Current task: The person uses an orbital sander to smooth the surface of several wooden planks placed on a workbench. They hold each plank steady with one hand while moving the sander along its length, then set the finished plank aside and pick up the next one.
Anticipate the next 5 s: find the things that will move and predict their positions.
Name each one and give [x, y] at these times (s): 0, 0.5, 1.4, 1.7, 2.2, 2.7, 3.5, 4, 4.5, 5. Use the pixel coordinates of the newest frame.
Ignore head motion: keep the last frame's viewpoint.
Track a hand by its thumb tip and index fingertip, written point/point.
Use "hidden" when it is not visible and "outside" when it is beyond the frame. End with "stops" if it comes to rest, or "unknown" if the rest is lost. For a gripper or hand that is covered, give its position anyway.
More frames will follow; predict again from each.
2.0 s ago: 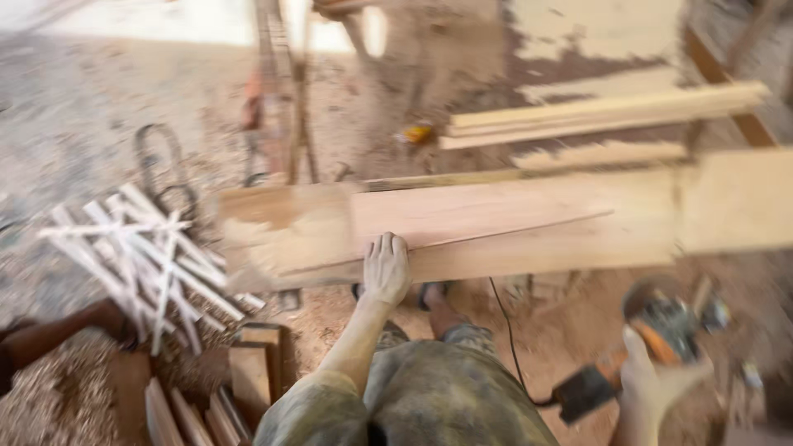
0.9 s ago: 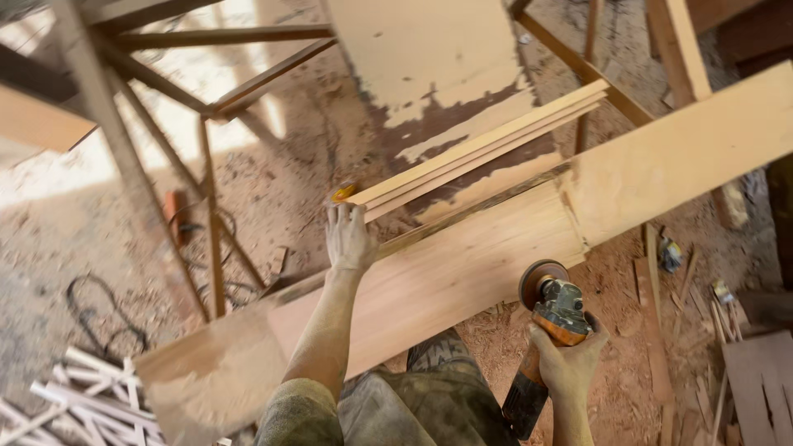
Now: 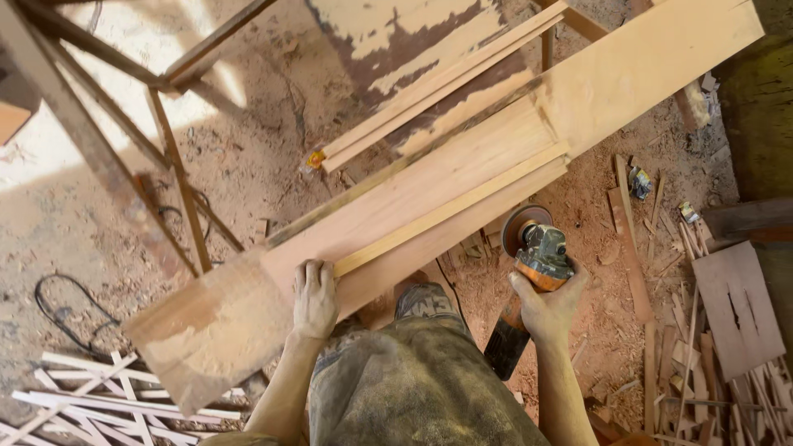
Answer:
orange and black disc sander: [530, 282] [453, 312] [541, 225] [568, 205] [474, 253] [406, 295] [592, 206] [435, 289] [473, 261] [544, 209]
thin pale yellow wooden strip: [440, 214] [425, 230] [420, 241] [416, 242] [423, 235] [425, 233] [423, 238] [430, 229] [428, 235] [422, 241]
left hand: [336, 278]/[331, 258] [357, 282]/[341, 260] [352, 283]/[344, 273] [350, 285]/[342, 273] [349, 283]/[346, 271] [339, 282]/[334, 276] [341, 281]/[339, 277] [349, 292]/[340, 281] [349, 293]/[342, 286] [345, 296]/[339, 290]
right hand: [517, 276]/[565, 260] [436, 310]/[470, 270] [520, 216]/[557, 181] [551, 189]/[597, 162] [459, 253]/[489, 216] [402, 305]/[417, 257] [574, 189]/[627, 165] [423, 299]/[445, 254] [459, 265]/[482, 226] [525, 201]/[560, 169]

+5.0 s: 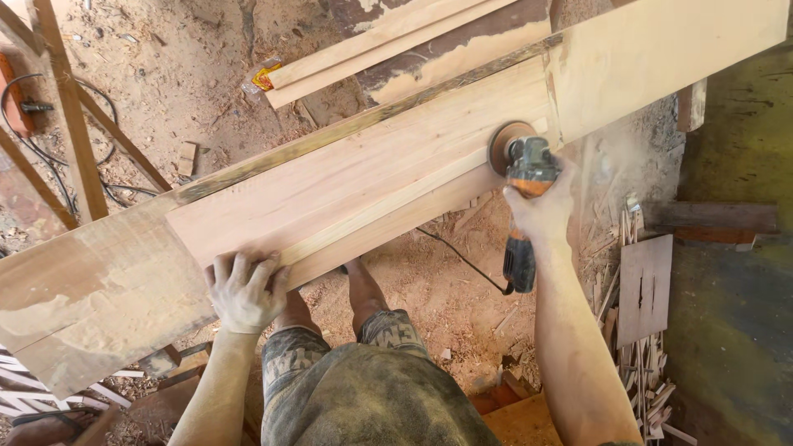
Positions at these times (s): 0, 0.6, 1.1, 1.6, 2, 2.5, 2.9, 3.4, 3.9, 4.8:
orange and black disc sander: [527, 196] [476, 210] [552, 170] [518, 295] [511, 320] [491, 321] [455, 300] [429, 249] [521, 209] [559, 240]
thin pale yellow wooden strip: [384, 208] [393, 192] [388, 193] [396, 202] [378, 148] [380, 229] [397, 227] [372, 229] [379, 223] [375, 228]
left hand: [283, 264]/[277, 256] [280, 264]/[274, 256] [281, 262]/[275, 254] [396, 196]/[378, 168] [351, 156]/[346, 166] [362, 211]/[366, 208] [334, 235]/[329, 218] [314, 253]/[312, 238] [315, 255]/[313, 246] [313, 251]/[304, 242]
right hand: [508, 183]/[555, 154] [458, 212]/[502, 170] [530, 161]/[583, 122] [512, 287]/[540, 269] [509, 310]/[513, 298] [482, 318]/[502, 300] [438, 303]/[485, 268] [420, 264]/[455, 220] [509, 196]/[560, 176] [553, 224]/[608, 216]

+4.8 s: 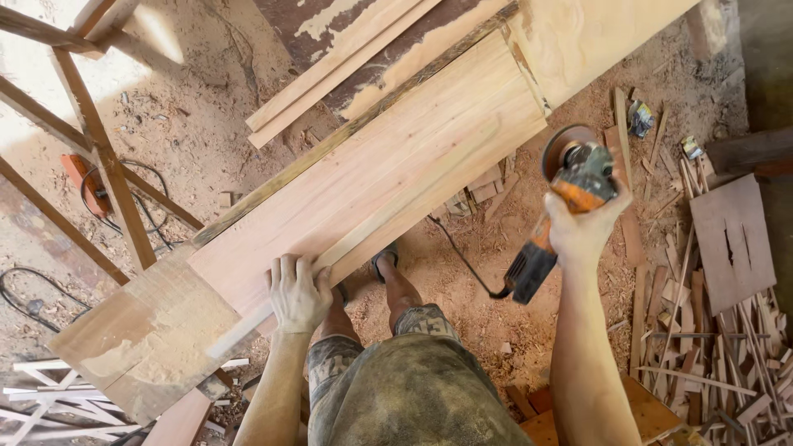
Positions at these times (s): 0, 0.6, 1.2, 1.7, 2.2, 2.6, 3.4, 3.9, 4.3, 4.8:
orange and black disc sander: [567, 208] [455, 249] [434, 234] [523, 175] [422, 232] [546, 175] [437, 267] [451, 210] [503, 208] [489, 257]
thin pale yellow wooden strip: [359, 235] [357, 219] [358, 240] [364, 240] [352, 243] [353, 230] [99, 440] [108, 371] stops
thin tan wooden strip: [359, 62] [359, 62] [359, 62] [359, 62] [359, 62] [359, 62] [359, 62] [359, 62] outside [394, 94]
left hand: [325, 267]/[316, 260] [320, 265]/[314, 247] [326, 261]/[325, 251] [328, 259]/[325, 250] [325, 261]/[324, 250] [322, 255]/[312, 235] outside [262, 141]/[245, 127] [280, 96]/[279, 80] [298, 231]/[285, 207]
right hand: [556, 194]/[616, 172] [439, 251]/[480, 212] [426, 248]/[451, 197] [503, 160]/[551, 123] [414, 244]/[437, 189] [522, 156]/[593, 121] [424, 261]/[463, 231] [440, 217]/[442, 200] [489, 204]/[491, 195] [474, 257]/[484, 236]

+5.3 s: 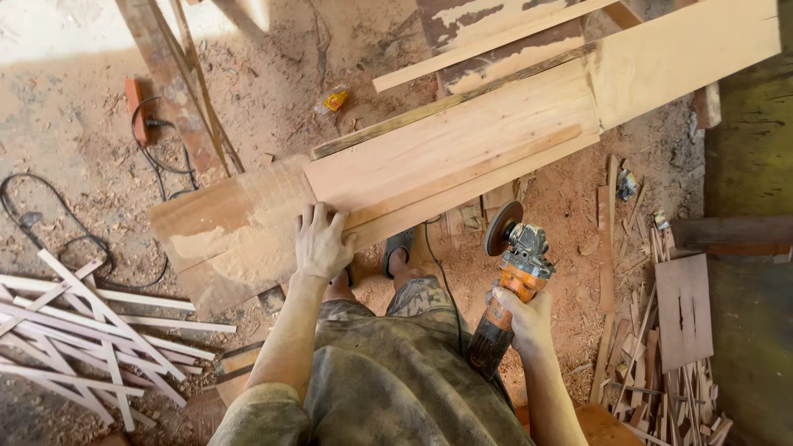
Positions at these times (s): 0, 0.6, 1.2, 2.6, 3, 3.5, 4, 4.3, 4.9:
orange and black disc sander: [514, 287] [489, 245] [533, 210] [498, 216] [613, 168] [550, 240] [444, 236] [524, 216] [593, 170]
thin tan wooden strip: [449, 181] [467, 169] [470, 166] [464, 172] [469, 166] [478, 162] [477, 160] [467, 166] [464, 168]
left hand: [355, 232]/[350, 211] [410, 209]/[402, 182] [418, 200]/[416, 189] [406, 205]/[405, 194] [416, 204]/[409, 190] [414, 205]/[411, 194] [387, 209]/[382, 197] [385, 211]/[380, 200] [381, 216]/[375, 205]
right hand: [499, 291]/[503, 275] [474, 248]/[494, 236] [515, 213]/[551, 192] [490, 228]/[522, 196] [599, 152]/[641, 146] [539, 233]/[569, 219] [436, 248]/[466, 206] [510, 218]/[547, 191] [576, 157]/[622, 145]

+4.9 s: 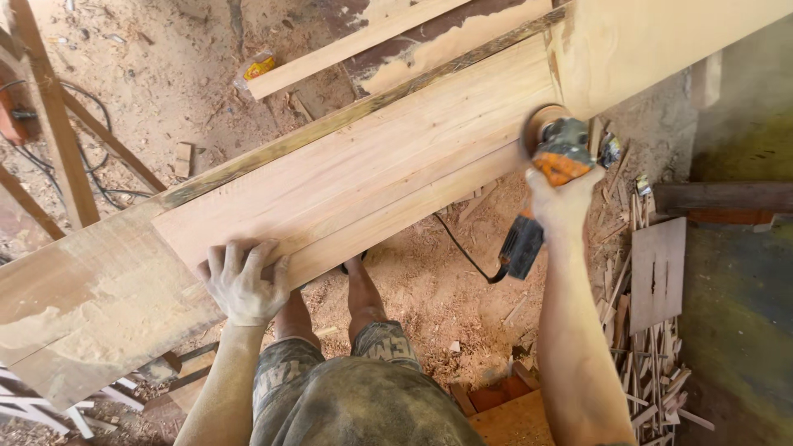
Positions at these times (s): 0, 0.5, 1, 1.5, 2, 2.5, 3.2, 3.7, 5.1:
orange and black disc sander: [551, 181] [358, 272] [518, 207] [572, 216] [486, 289] [441, 223] [450, 213] [577, 191] [457, 302]
thin tan wooden strip: [372, 206] [383, 196] [370, 205] [366, 201] [381, 193] [374, 204] [370, 202] [366, 198] [387, 187]
left hand: [286, 252]/[276, 241] [286, 253]/[276, 242] [288, 254]/[277, 243] [295, 246]/[277, 238] [358, 214]/[351, 194] [339, 223]/[331, 214] [333, 227]/[328, 220] [338, 221]/[326, 210] [341, 224]/[327, 200]
right hand: [531, 165]/[589, 148] [356, 293]/[390, 242] [497, 209]/[546, 178] [555, 205]/[619, 194] [466, 295]/[515, 271] [440, 249]/[472, 196] [444, 232]/[481, 181] [562, 176]/[616, 167] [447, 294]/[482, 274]

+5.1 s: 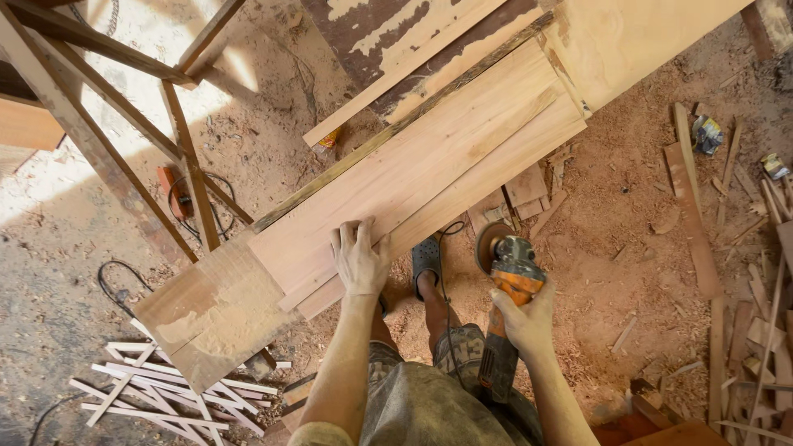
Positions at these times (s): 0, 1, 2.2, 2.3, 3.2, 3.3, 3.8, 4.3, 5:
orange and black disc sander: [509, 300] [523, 197] [473, 215] [502, 201] [525, 245] [499, 248] [506, 227] [586, 182] [518, 210]
thin tan wooden strip: [421, 198] [398, 219] [397, 220] [395, 220] [398, 219] [398, 218] [393, 221] stops
left hand: [387, 235]/[373, 216] [380, 239]/[372, 232] [381, 238]/[375, 231] [380, 239]/[375, 232] [396, 246]/[386, 232] [389, 237]/[378, 221] [386, 232]/[381, 223] stops
right hand: [496, 291]/[532, 270] [510, 209]/[547, 166] [467, 236]/[497, 189] [490, 214]/[526, 169] [506, 247]/[548, 218] [480, 257]/[522, 220] [495, 243]/[533, 199] [561, 170]/[628, 142] [502, 219]/[546, 177]

